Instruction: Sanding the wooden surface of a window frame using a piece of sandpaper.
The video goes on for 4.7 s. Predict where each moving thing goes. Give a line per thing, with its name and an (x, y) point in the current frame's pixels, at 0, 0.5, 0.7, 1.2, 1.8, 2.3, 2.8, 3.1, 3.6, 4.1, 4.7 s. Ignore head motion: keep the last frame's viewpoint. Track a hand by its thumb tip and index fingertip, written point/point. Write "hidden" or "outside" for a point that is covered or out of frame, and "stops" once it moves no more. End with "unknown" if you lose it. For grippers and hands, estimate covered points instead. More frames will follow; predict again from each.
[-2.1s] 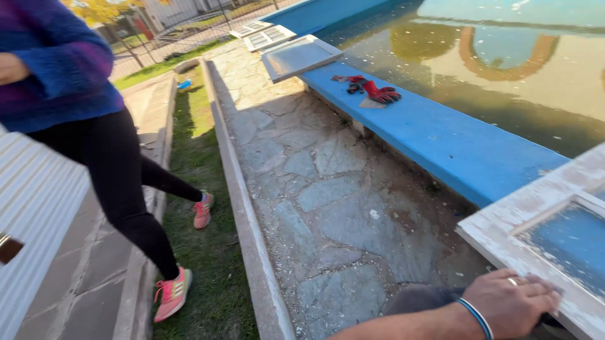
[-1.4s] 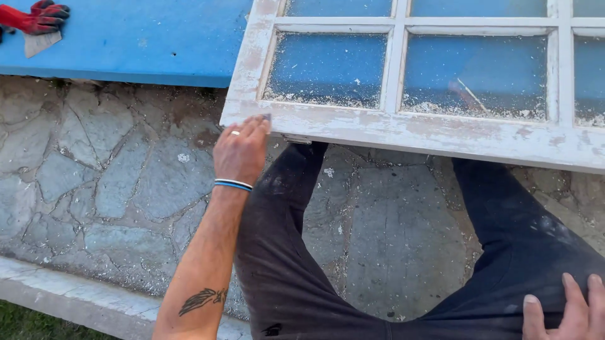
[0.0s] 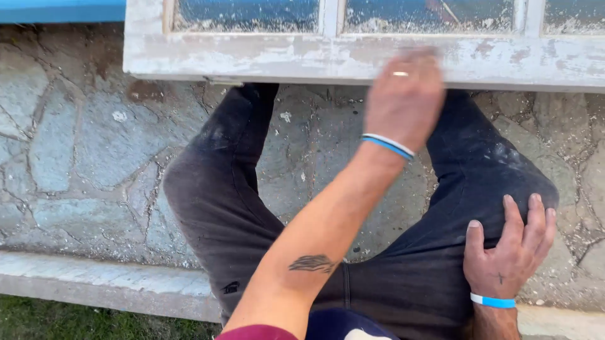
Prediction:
small folded piece of sandpaper: (420, 53) (416, 66) (356, 72) (452, 65) (77, 248) hidden hidden hidden (99, 192) (313, 56) (140, 268)
left hand: (409, 76)/(416, 53) (407, 88)/(408, 58) (345, 92)/(361, 66) (432, 89)/(440, 58) (75, 253)/(81, 250) (213, 255)/(210, 245) (209, 269)/(206, 257) (211, 270)/(209, 260) (105, 191)/(95, 177) (299, 75)/(305, 53) (135, 274)/(138, 272)
right hand: (476, 224)/(507, 201) (475, 224)/(506, 201) (476, 222)/(508, 200) (474, 226)/(505, 202) (389, 130)/(427, 83) (151, 115)/(161, 61) (137, 105)/(135, 51) (212, 108)/(250, 45) (354, 197)/(359, 167) (339, 209)/(338, 188) (318, 151)/(322, 109)

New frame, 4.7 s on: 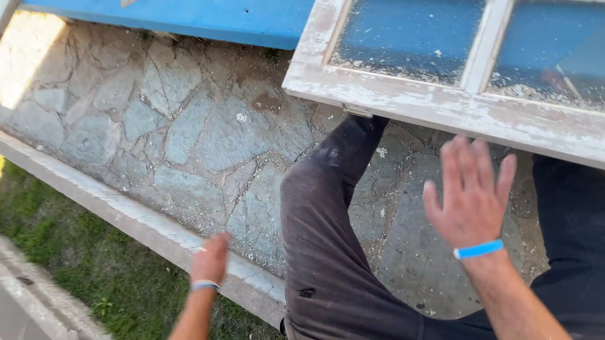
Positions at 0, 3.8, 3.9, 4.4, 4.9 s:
small folded piece of sandpaper: (225, 239) hidden (349, 149) (468, 215) outside
right hand: (426, 184)/(442, 148) outside outside (475, 224)/(470, 210) outside

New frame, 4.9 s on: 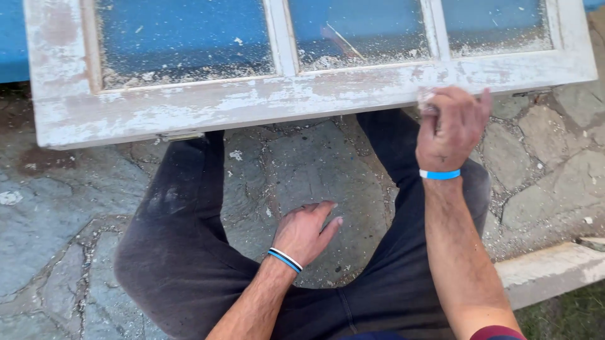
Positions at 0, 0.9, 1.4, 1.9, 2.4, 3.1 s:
small folded piece of sandpaper: (427, 100) (420, 77) (453, 79) (485, 81) (517, 83) (544, 79)
right hand: (426, 96)/(424, 100) (428, 102)/(419, 77) (482, 94)/(476, 74) unknown

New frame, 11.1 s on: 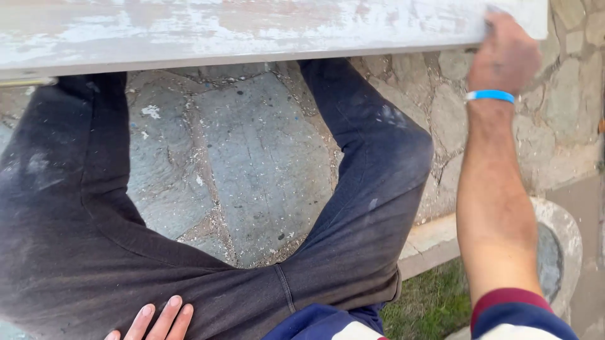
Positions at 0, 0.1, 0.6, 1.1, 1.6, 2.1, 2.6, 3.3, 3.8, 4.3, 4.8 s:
small folded piece of sandpaper: (494, 14) (468, 20) (446, 29) (443, 27) (334, 25) (151, 54) (333, 43) (428, 51) (14, 33) (348, 29) (394, 14)
left hand: (185, 326)/(190, 304) (189, 331)/(190, 303) outside/(187, 304) outside/(186, 303) outside/(186, 307) outside/(184, 313) outside/(181, 313) outside/(179, 319) outside/(180, 321) outside/(180, 317) outside/(175, 313)
right hand: (485, 28)/(479, 17) (458, 23)/(452, 16) (431, 43)/(428, 28) (431, 44)/(427, 24) (329, 48)/(326, 27) (163, 77)/(153, 57) (322, 57)/(317, 44) (417, 52)/(406, 45) (36, 69)/(16, 47) (341, 42)/(335, 68) (388, 38)/(381, 20)

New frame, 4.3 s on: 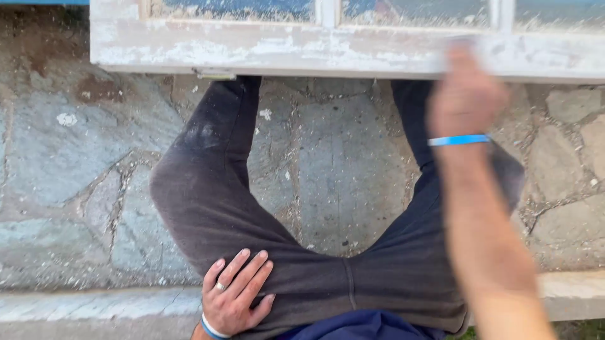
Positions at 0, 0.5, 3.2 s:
small folded piece of sandpaper: (460, 44) (509, 32) outside
right hand: (452, 55)/(440, 78) (500, 53)/(495, 38) outside

